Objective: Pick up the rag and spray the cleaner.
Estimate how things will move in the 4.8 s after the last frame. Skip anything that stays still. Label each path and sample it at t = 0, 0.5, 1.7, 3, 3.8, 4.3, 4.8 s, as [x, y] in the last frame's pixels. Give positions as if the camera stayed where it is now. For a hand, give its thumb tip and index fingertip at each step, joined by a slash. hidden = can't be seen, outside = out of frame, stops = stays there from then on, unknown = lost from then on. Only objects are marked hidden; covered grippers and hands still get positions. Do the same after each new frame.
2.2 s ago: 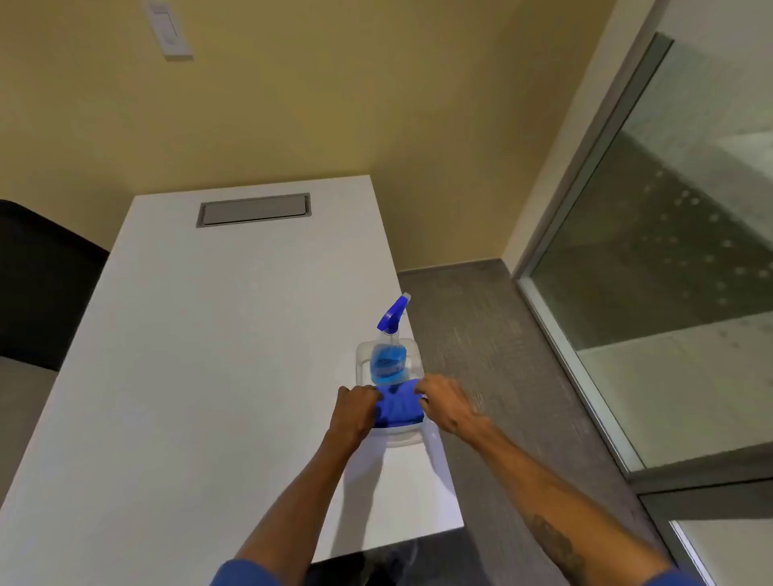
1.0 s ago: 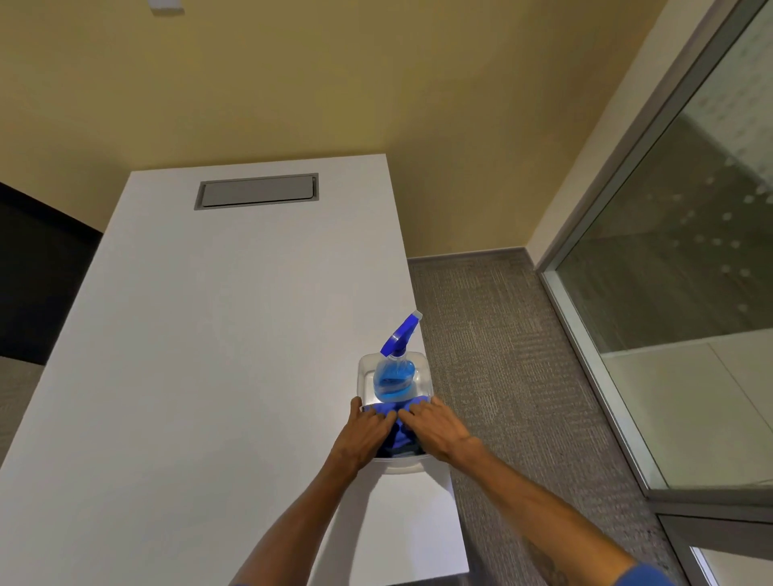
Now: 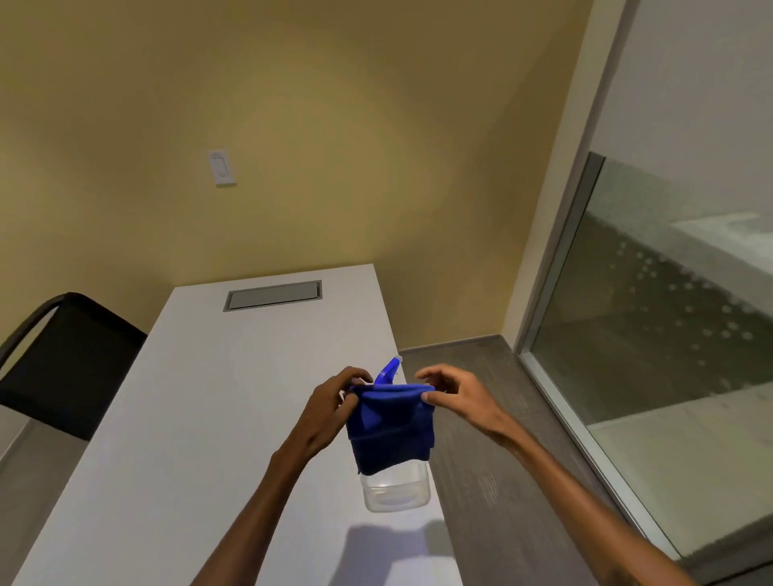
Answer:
blue and grey rag: [391, 426] [412, 414] [342, 472] [382, 381] [409, 386] [396, 386] [390, 388]
spray bottle of blue cleaner: [388, 375] hidden [383, 407] [449, 465] [490, 481] [499, 481] [489, 491]
left hand: [353, 388]/[371, 380] [371, 373]/[386, 360] [322, 441]/[339, 448] [348, 348]/[371, 355] [391, 358]/[400, 360] [362, 349]/[381, 349] [363, 353]/[380, 356]
right hand: [424, 393]/[416, 378] [462, 356]/[450, 348] [380, 398]/[407, 372] [430, 403]/[423, 398] [438, 400]/[438, 416] [455, 390]/[456, 411] [441, 401]/[443, 426]

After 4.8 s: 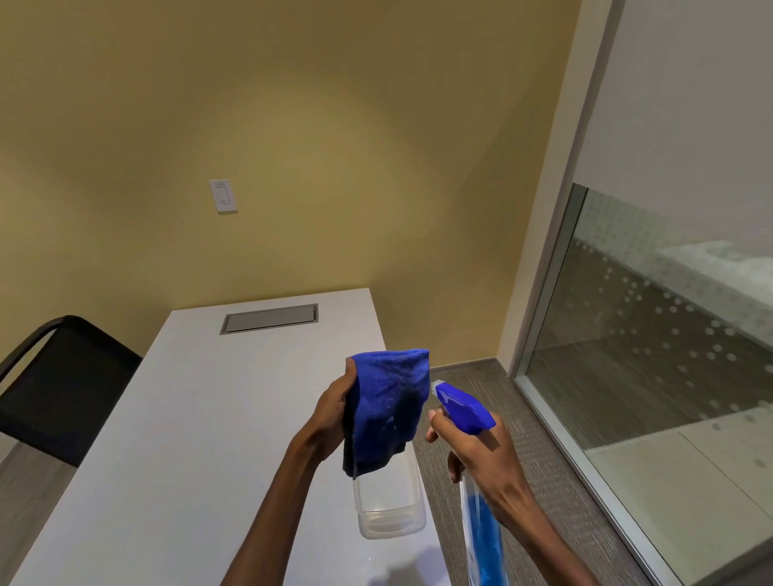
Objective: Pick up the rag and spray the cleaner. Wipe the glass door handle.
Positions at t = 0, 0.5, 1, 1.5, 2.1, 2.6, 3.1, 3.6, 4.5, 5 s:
blue and grey rag: [385, 407] [361, 400] [326, 417] [321, 419] [344, 408] [473, 407] [771, 539] outside outside outside
spray bottle of blue cleaner: [478, 501] [443, 465] [377, 418] [372, 429] [385, 448] [385, 448] [385, 448] hidden hidden hidden
left hand: [359, 373]/[375, 377] [328, 374]/[346, 375] [288, 394]/[313, 391] [286, 400]/[312, 398] [317, 394]/[331, 389] [438, 361]/[462, 363] [683, 414]/[743, 443] outside outside unknown
right hand: [433, 416]/[435, 442] [416, 388]/[424, 399] [364, 381]/[384, 381] [369, 404]/[381, 395] [398, 410]/[410, 380] [528, 376]/[517, 399] outside outside outside outside

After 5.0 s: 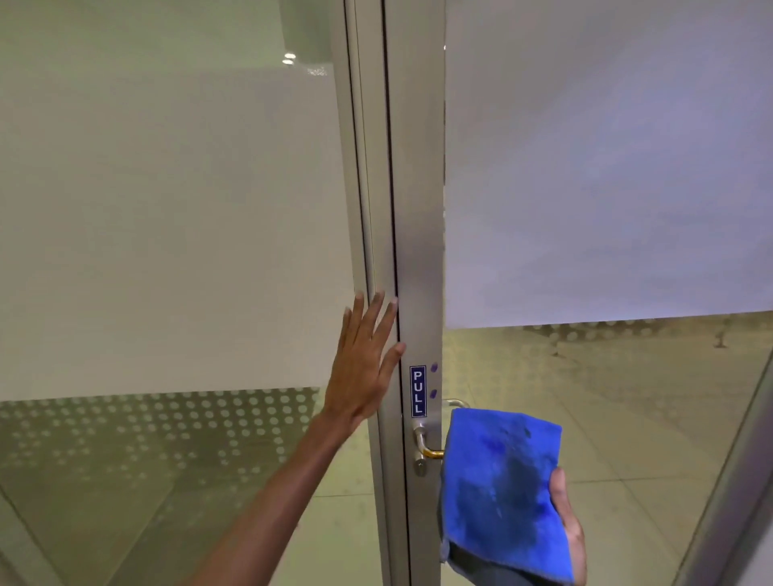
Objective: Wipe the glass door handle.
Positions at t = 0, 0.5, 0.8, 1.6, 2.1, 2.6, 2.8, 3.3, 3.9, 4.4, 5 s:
blue and grey rag: [504, 495] [514, 466] [512, 450] [467, 380] [454, 371] [455, 394] [458, 404] [463, 435] [454, 441] [476, 449] [454, 448]
right hand: outside/[517, 552] [542, 427]/[482, 419] [534, 413]/[481, 418] [433, 393]/[436, 362] [432, 391]/[423, 362] [438, 421]/[421, 398] [440, 430]/[423, 413] [437, 433]/[425, 428] [429, 467]/[412, 453] [470, 460]/[456, 465] [428, 460]/[422, 455]

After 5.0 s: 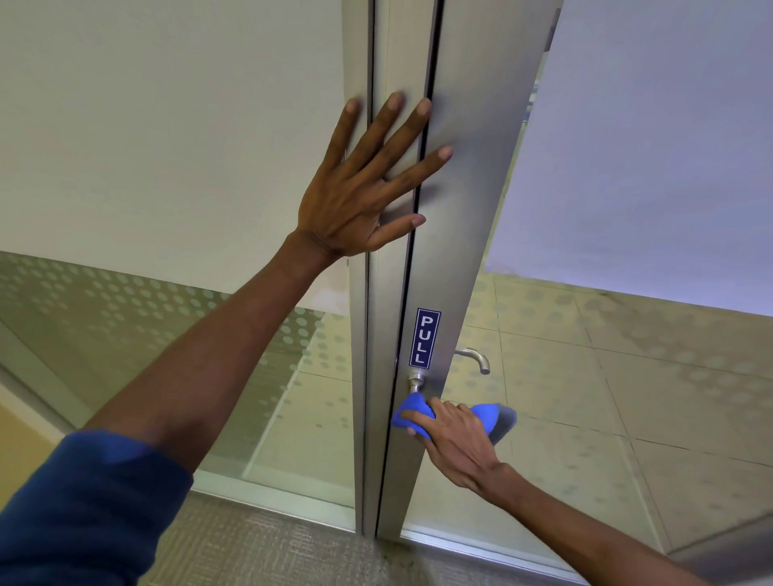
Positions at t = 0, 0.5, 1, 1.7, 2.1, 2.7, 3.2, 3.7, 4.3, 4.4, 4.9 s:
blue and grey rag: [452, 419] [449, 415] [475, 417] [457, 422] [443, 415] [451, 414] [462, 415] [446, 415] [476, 411] [482, 414] [487, 454]
right hand: [414, 426]/[410, 414] [405, 404]/[409, 406] [452, 442]/[442, 431] [423, 428]/[423, 429] [409, 417]/[407, 394] [420, 434]/[409, 403] [449, 411]/[442, 399] [406, 398]/[414, 388] [482, 439]/[459, 435] [499, 444]/[471, 438] [482, 464]/[485, 427]

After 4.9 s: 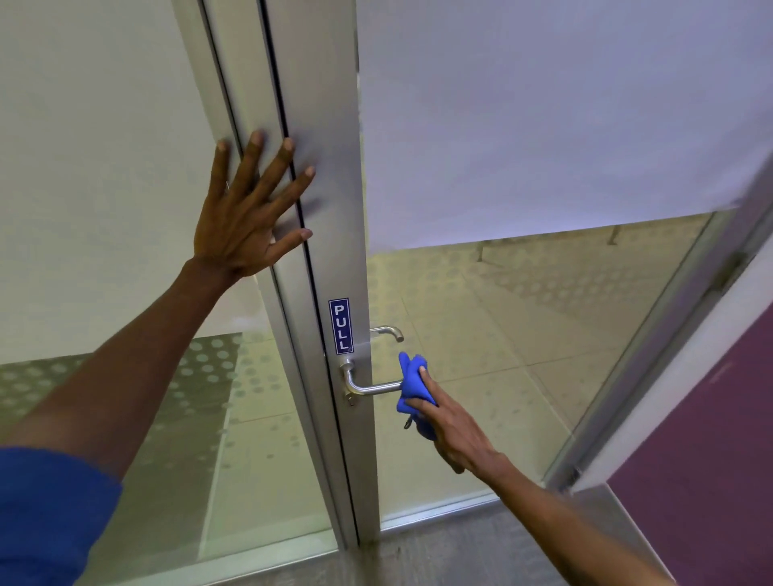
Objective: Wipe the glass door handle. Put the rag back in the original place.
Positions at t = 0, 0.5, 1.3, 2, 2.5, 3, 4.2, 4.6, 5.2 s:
blue and grey rag: [418, 394] [423, 432] [414, 432] [521, 559] [467, 564] [417, 539] outside outside hidden
left hand: [307, 224]/[302, 161] [326, 255]/[321, 193] [327, 380]/[390, 379] [457, 566]/[453, 496] [367, 559]/[420, 537] [317, 510]/[347, 498] outside outside unknown
right hand: [417, 403]/[410, 375] [436, 384]/[418, 389] [459, 374]/[417, 386] [564, 534]/[569, 531] [541, 506]/[541, 517] [522, 483]/[487, 516] outside/[474, 533] outside unknown

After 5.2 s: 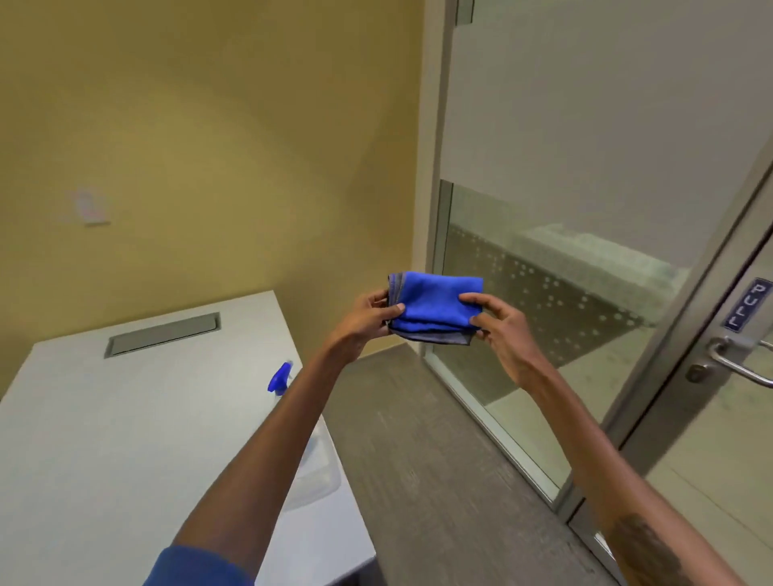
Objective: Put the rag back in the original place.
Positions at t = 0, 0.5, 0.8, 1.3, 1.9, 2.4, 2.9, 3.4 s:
blue and grey rag: [435, 307] [318, 366] [298, 397] [290, 435] [289, 446] stops
left hand: [399, 314]/[402, 298] [291, 376]/[293, 369] [273, 412]/[274, 406] [267, 451]/[264, 448] [269, 456]/[280, 448] [283, 454]/[285, 460] [295, 448]/[289, 450] [298, 460]/[295, 461]
right hand: [467, 324]/[456, 304] [353, 370]/[344, 358] [333, 398]/[321, 387] [325, 432]/[315, 425] [315, 437]/[311, 437] [316, 441]/[310, 442] [298, 458]/[311, 465] [299, 452]/[307, 454]

